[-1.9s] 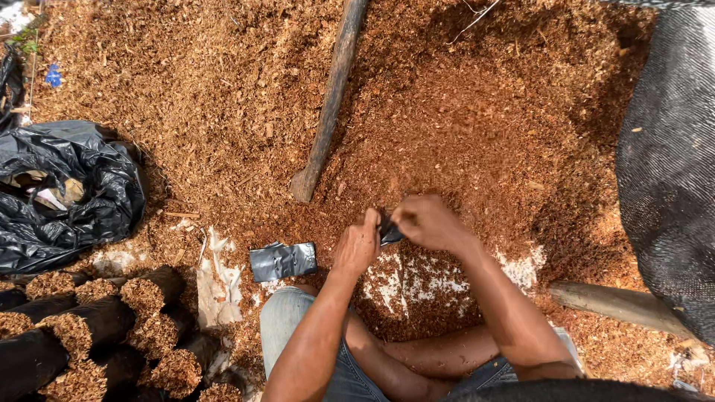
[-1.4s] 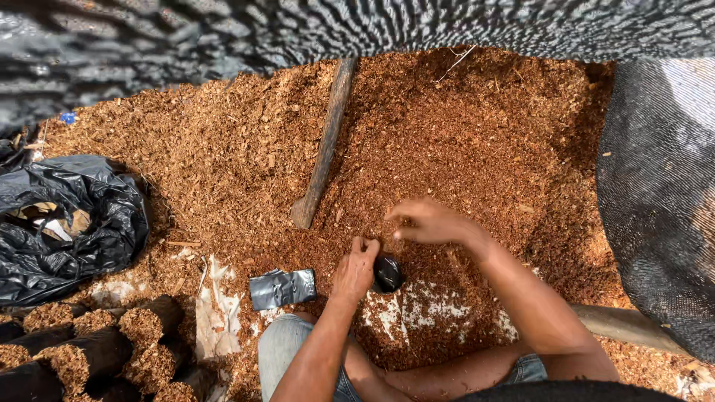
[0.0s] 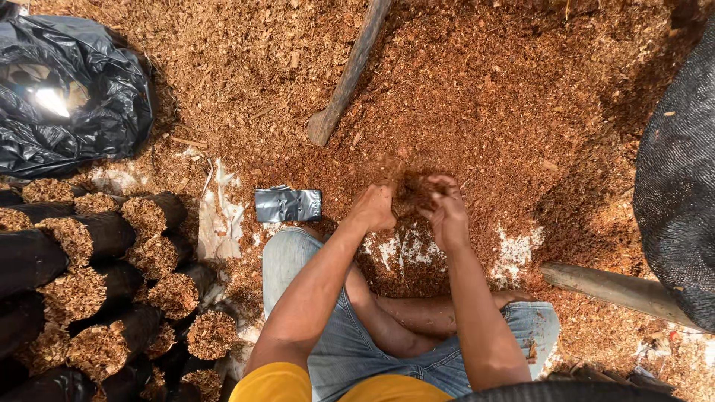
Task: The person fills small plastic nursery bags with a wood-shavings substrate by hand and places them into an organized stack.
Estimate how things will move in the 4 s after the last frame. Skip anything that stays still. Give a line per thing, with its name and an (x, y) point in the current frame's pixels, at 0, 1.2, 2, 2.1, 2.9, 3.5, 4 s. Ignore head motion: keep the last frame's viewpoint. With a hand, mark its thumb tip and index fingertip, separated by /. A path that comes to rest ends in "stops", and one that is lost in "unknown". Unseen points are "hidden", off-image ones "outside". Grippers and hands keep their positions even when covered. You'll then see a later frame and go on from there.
small black nursery bag: (408, 204) (411, 206) (403, 203) (401, 203) (402, 206) (402, 213) (402, 222)
right hand: (435, 196)/(429, 185) (440, 176)/(433, 173) (410, 217)/(410, 206) (413, 214)/(417, 204) (401, 218)/(402, 200) (426, 228)/(417, 210) (415, 212)/(419, 200)

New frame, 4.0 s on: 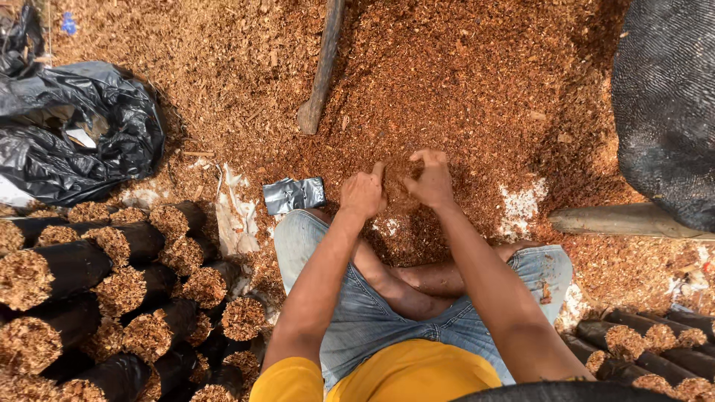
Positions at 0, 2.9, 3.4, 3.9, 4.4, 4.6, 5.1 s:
small black nursery bag: (397, 190) outside outside outside stops
stack of flat black plastic bags: (294, 195) (294, 195) (294, 195) (294, 195) (294, 195) (294, 192) (301, 147)
left hand: (377, 206)/(383, 172) outside outside outside (265, 221)/(271, 195) (280, 198)/(283, 183) (326, 172)/(328, 178)

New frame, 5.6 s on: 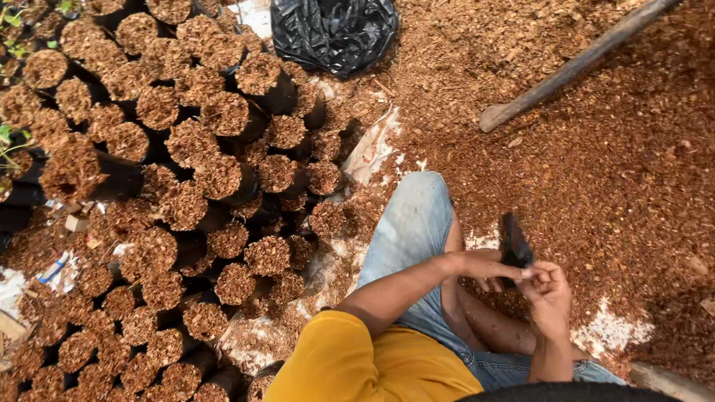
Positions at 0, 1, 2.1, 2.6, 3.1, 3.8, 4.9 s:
small black nursery bag: (92, 173) (92, 173) (295, 208) (290, 220) (283, 218) (283, 218) hidden
stack of flat black plastic bags: (515, 246) (546, 249) (545, 251) (546, 252) (547, 248) (507, 220) (502, 278)
left hand: (529, 281)/(521, 285) (230, 164)/(162, 152) (312, 225)/(280, 213) (303, 244)/(276, 224) (356, 245)/(335, 225) (504, 229)/(487, 208) (488, 273)/(485, 260)
right hand: (519, 286)/(535, 269) (533, 250)/(569, 265) (533, 259)/(564, 265) (534, 261)/(564, 268) (540, 251)/(556, 258) (531, 260)/(549, 234) (508, 270)/(523, 257)

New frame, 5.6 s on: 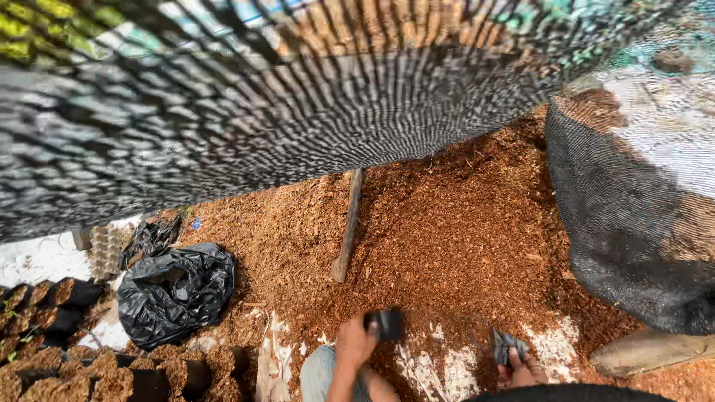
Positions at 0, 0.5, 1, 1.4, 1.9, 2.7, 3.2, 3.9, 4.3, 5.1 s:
stack of flat black plastic bags: (384, 325) (321, 334) stops
small black nursery bag: (508, 348) (457, 360) (452, 372) (467, 376) (462, 377) (405, 307) (414, 290) (431, 301) (432, 306) (443, 321)
left hand: (373, 331)/(368, 325) (452, 381)/(451, 374) (463, 394)/(464, 395) (439, 361)/(436, 369) (437, 390)/(440, 376) (391, 317)/(391, 302) (389, 285)/(392, 284) (419, 315)/(425, 303) (421, 326)/(423, 311) (435, 332)/(430, 331)
right hand: (514, 356)/(518, 352) (457, 363)/(470, 365) (435, 379)/(463, 386) (463, 382)/(486, 385) (479, 389)/(484, 382) (429, 350)/(427, 345) (428, 276)/(419, 263) (488, 251)/(491, 248) (469, 267)/(458, 263) (510, 230)/(529, 222)

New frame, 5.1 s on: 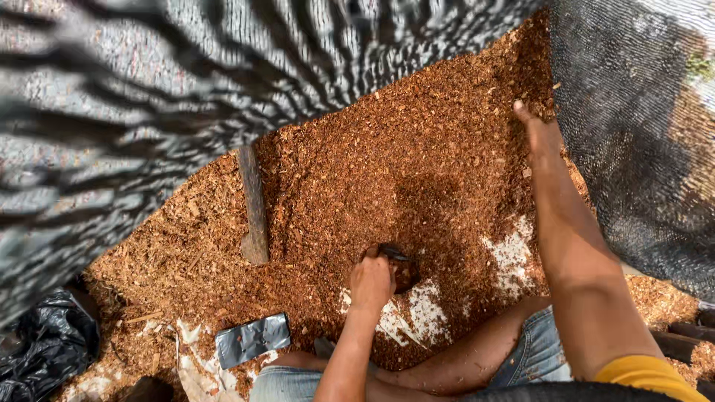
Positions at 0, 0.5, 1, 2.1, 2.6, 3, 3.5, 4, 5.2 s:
small black nursery bag: (395, 266) (392, 268) (394, 262) (398, 266) (394, 265) (404, 266) (388, 268) (392, 274) outside
left hand: (390, 283)/(383, 280) (380, 285)/(384, 272) (378, 286)/(383, 262) (381, 296)/(386, 263) (374, 280)/(371, 272) (380, 274)/(377, 258) (369, 266)/(373, 269) (384, 292)/(383, 297) outside
right hand: (468, 145)/(488, 125) (419, 193)/(441, 153) (419, 224)/(404, 218) (405, 271)/(402, 243) (404, 279)/(406, 262) (443, 270)/(417, 253) (403, 286)/(397, 275) (450, 297)/(452, 284) (453, 298)/(452, 289)

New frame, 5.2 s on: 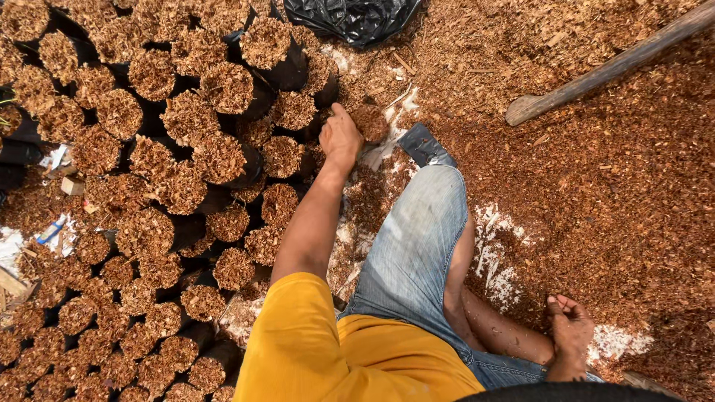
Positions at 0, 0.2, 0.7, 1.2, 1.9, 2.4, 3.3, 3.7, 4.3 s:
stack of flat black plastic bags: (425, 146) (425, 146) (430, 151) (427, 160) (538, 269) (474, 185) (464, 179) stops
small black nursery bag: hidden hidden hidden hidden hidden (603, 308) (537, 292) (542, 263) (573, 201)
left hand: (344, 124)/(344, 123) (354, 131)/(340, 119) (433, 168)/(426, 142) (429, 169)/(429, 150) (540, 288)/(561, 268) (549, 242)/(557, 199) (523, 281)/(525, 280) (542, 275)/(537, 281) (553, 192)/(562, 189)
right hand: (551, 302)/(557, 299) (548, 303)/(555, 300) (540, 260)/(556, 237) (531, 300)/(526, 284) (551, 287)/(551, 289) (618, 327)/(606, 326) (559, 304)/(558, 307) (519, 290)/(514, 288) (591, 226)/(597, 212)

